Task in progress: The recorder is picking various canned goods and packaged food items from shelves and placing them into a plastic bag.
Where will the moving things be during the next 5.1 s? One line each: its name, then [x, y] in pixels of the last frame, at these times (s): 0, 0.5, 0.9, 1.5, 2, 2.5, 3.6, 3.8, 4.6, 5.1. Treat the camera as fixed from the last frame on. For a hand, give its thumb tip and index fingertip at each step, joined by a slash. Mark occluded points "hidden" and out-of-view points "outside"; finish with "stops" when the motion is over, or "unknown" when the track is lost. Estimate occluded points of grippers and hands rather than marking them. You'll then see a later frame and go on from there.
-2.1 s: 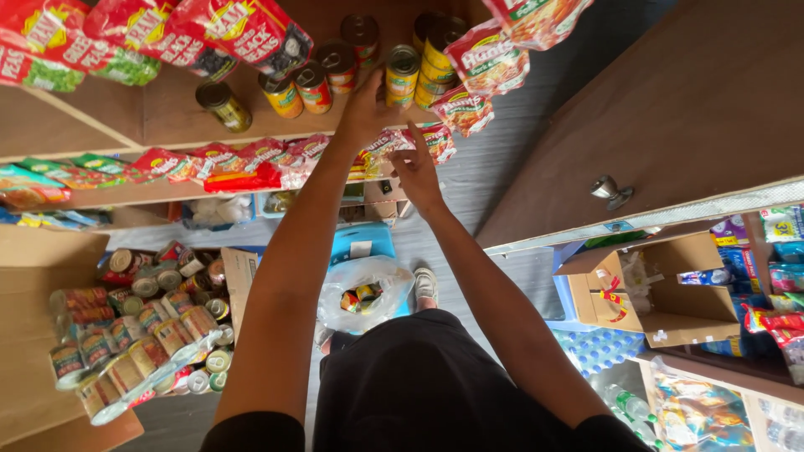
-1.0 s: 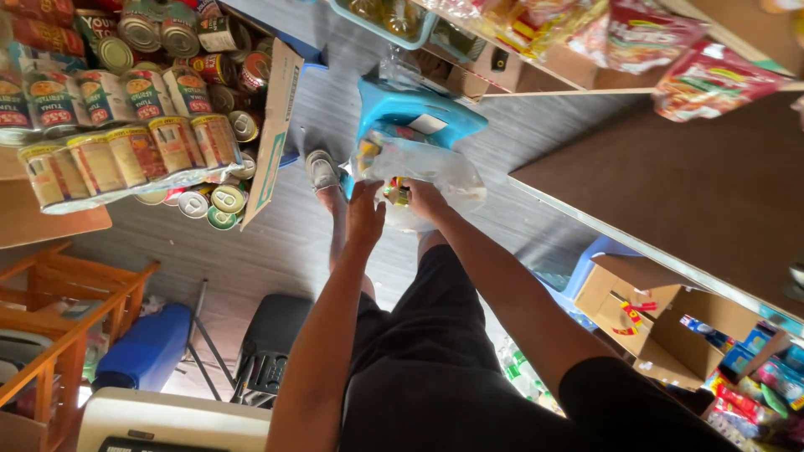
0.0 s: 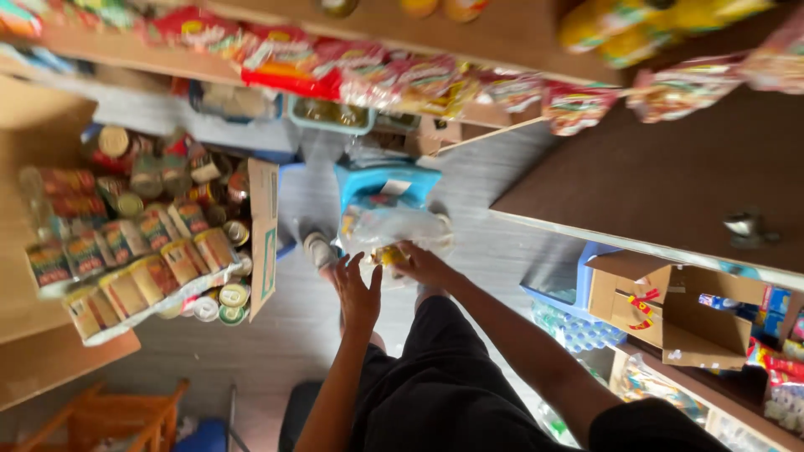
small yellow can: [388, 256] [537, 221] outside outside outside outside outside outside outside outside
small yellow can: [611, 15] [611, 15] [611, 15] [611, 15] [611, 15] [611, 15] [611, 15] [611, 15] [607, 4] outside
small yellow can: [579, 34] [579, 34] [579, 34] [579, 34] [579, 34] [579, 34] [579, 34] [579, 34] [578, 36] outside
left hand: [381, 269]/[363, 253] [515, 227]/[501, 171] outside [665, 5]/outside [659, 5]/outside outside outside [667, 0]/outside [590, 48]/outside [580, 3]/outside
right hand: [396, 268]/[396, 244] [501, 230]/[530, 187] [564, 242]/[590, 200] [539, 247]/[554, 208] [535, 197]/[560, 157] [496, 87]/[578, 34] [488, 94]/[565, 39] [487, 96]/[563, 42] [507, 125]/[581, 60] [505, 129]/[572, 63]

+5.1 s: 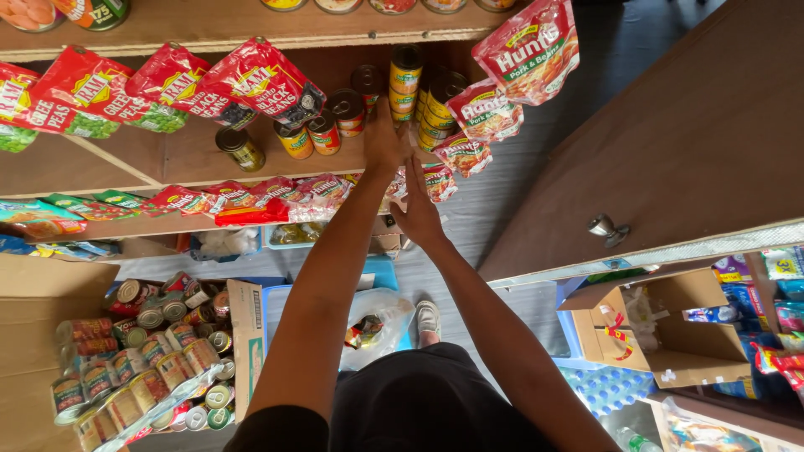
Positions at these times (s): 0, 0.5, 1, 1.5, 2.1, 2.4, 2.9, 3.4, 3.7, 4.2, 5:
translucent plastic bag: [376, 325] [376, 325] [376, 325] [376, 325] [376, 325] [376, 325] [376, 325] [376, 325] [376, 325] [342, 325] [338, 320]
stack of wider yellow cans: [440, 112] [440, 112] [440, 112] [447, 118] [443, 105] [441, 95] [439, 97] [397, 112] stops
left hand: [407, 124]/[390, 99] [406, 120]/[381, 94] [394, 183]/[387, 164] [436, 182]/[442, 154] [434, 168]/[438, 139] [432, 161]/[435, 133] [426, 167]/[429, 132] [340, 310]/[333, 297] [346, 347]/[334, 337] [314, 356]/[319, 356] [323, 352]/[323, 355]
right hand: [389, 204]/[410, 156] [391, 207]/[410, 156] [413, 203]/[438, 164] [427, 194]/[440, 165] [423, 186]/[437, 152] [420, 181]/[433, 151] [421, 173]/[432, 144] [396, 288]/[388, 276] [386, 345]/[378, 335] [375, 366]/[364, 354] [333, 330]/[334, 320]

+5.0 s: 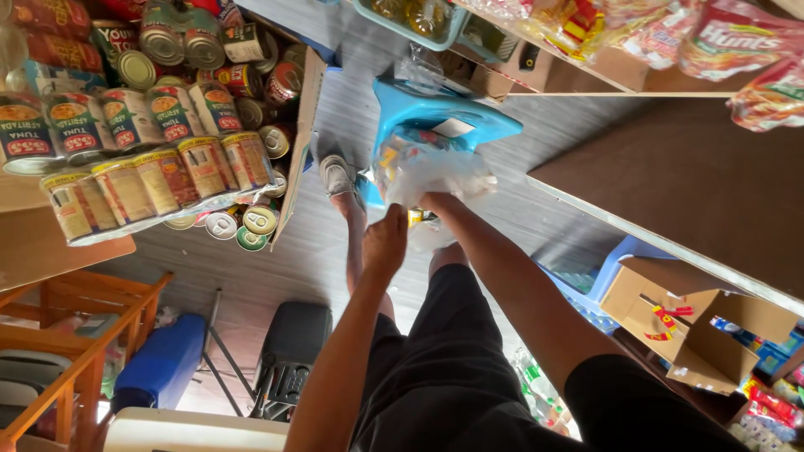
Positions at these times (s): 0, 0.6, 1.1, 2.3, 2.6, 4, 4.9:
translucent plastic bag: [431, 180] [424, 168] [428, 183] [582, 294] stops
small yellow can: hidden hidden hidden [700, 188] outside outside outside
wider yellow can with gold lid: hidden hidden hidden [592, 235] [641, 241] [649, 253] [675, 254]
left hand: [401, 213]/[397, 214] [389, 199]/[391, 201] [382, 192]/[384, 196] [611, 255]/[611, 188] [660, 270]/[659, 193] [667, 283]/[666, 198] [692, 288]/[702, 198]
right hand: [396, 170]/[399, 154] [384, 160]/[389, 136] [392, 194]/[397, 165] [680, 189]/[667, 145] outside outside outside

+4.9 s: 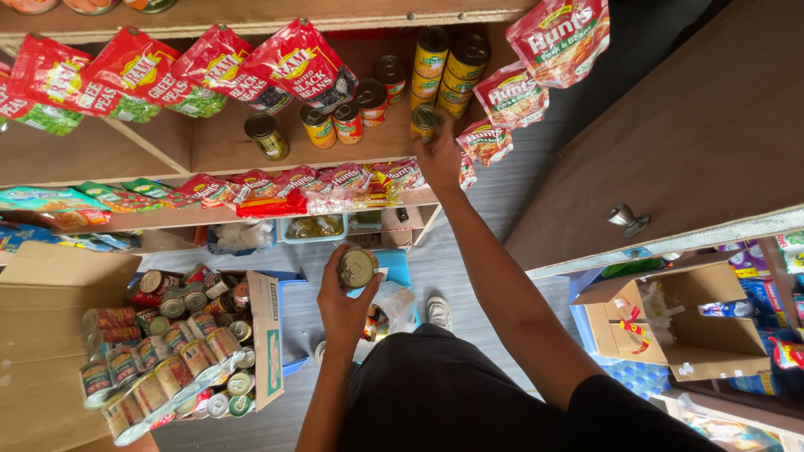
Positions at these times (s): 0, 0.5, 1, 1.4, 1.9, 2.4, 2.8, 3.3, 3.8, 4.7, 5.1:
wider yellow can with gold lid: [357, 267] [358, 264] [371, 232] [376, 228] [375, 233] [374, 234] [372, 233] [388, 224] [453, 219] [435, 204] [444, 181]
left hand: [380, 277]/[345, 244] [381, 273]/[345, 241] [394, 247]/[359, 214] [391, 242]/[365, 214] [390, 247]/[361, 218] [388, 250]/[357, 220] [387, 250]/[355, 220] [405, 243]/[377, 208] [440, 128]/[419, 100] [435, 129]/[423, 100] [429, 126]/[422, 99]
right hand: [411, 134]/[436, 111] [408, 131]/[433, 104] [419, 132]/[431, 113] [409, 133]/[427, 113] [405, 129]/[438, 108] [408, 127]/[445, 102] [408, 125]/[445, 101] [420, 201]/[412, 186] [463, 216]/[460, 202] [446, 197]/[446, 188] [451, 180]/[455, 169]

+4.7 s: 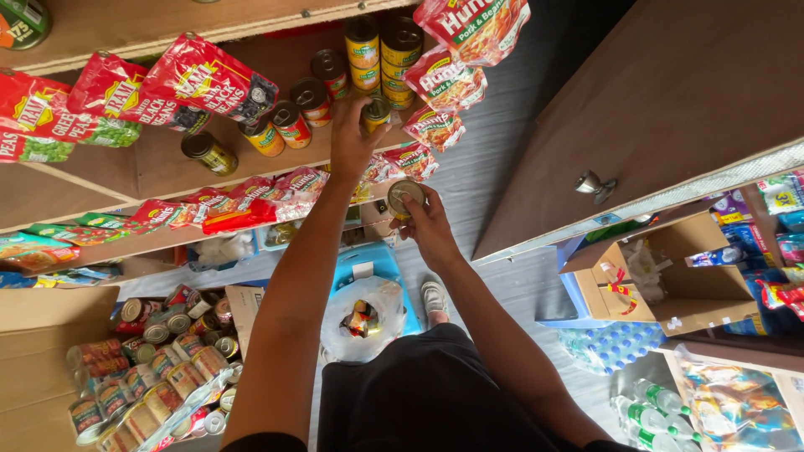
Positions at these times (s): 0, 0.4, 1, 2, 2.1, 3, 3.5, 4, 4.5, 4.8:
translucent plastic bag: [363, 319] [363, 319] [363, 319] [363, 319] [363, 319] [363, 319] [358, 312] [355, 305] [363, 301] [358, 305]
wider yellow can with gold lid: [404, 201] [411, 175] [416, 135] [414, 123] [412, 123] [431, 124] hidden hidden hidden hidden
left hand: [388, 127]/[370, 98] [381, 124]/[369, 97] [378, 134]/[372, 99] [388, 139]/[374, 101] [386, 140]/[372, 101] [354, 345]/[353, 336] [369, 325]/[360, 313] [351, 310]/[350, 302] [357, 307]/[349, 300] [359, 307]/[339, 300]
right hand: [407, 197]/[408, 187] [411, 178]/[416, 165] [406, 152]/[420, 135] [410, 142]/[421, 133] [408, 146]/[421, 135] [380, 341]/[375, 336] [390, 329]/[377, 328] [375, 318]/[370, 312] [378, 297]/[371, 290] [371, 301]/[362, 296]

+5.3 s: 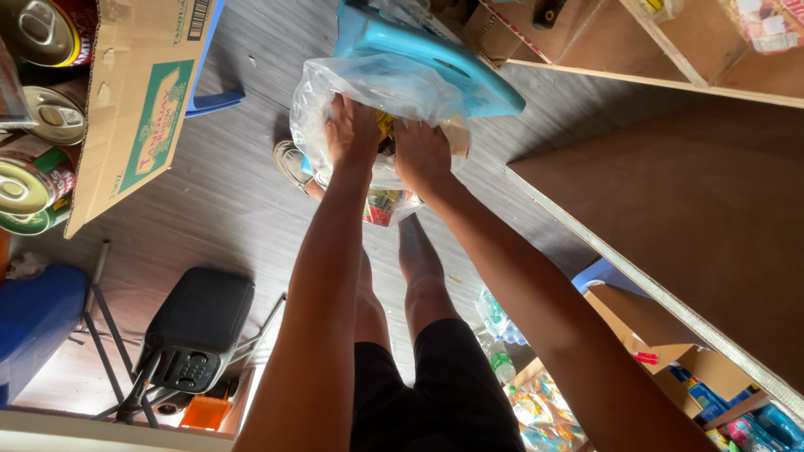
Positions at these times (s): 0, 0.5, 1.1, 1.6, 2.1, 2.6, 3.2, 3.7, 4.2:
translucent plastic bag: [378, 126] [378, 142] [382, 154] [373, 165] [372, 173] [377, 173] [377, 173] [397, 286] [397, 286]
yellow can with dark lid: hidden [382, 153] [394, 210] [386, 260] [389, 276] [393, 266] [410, 234] [449, 238] outside
yellow can with green logo: hidden hidden hidden hidden hidden hidden [380, 206] [395, 283] outside
left hand: [375, 125]/[359, 88] [381, 160]/[369, 131] [366, 184]/[367, 166] [377, 236]/[360, 239] [360, 211]/[358, 195] [370, 197]/[354, 190] [393, 214]/[373, 202] [412, 319]/[370, 279] outside
right hand: [404, 149]/[398, 120] [379, 170]/[393, 125] [390, 224]/[407, 186] [386, 280]/[386, 232] [389, 296]/[391, 253] [396, 282]/[395, 242] [412, 254]/[408, 212] [457, 248]/[456, 216] outside/[636, 430]

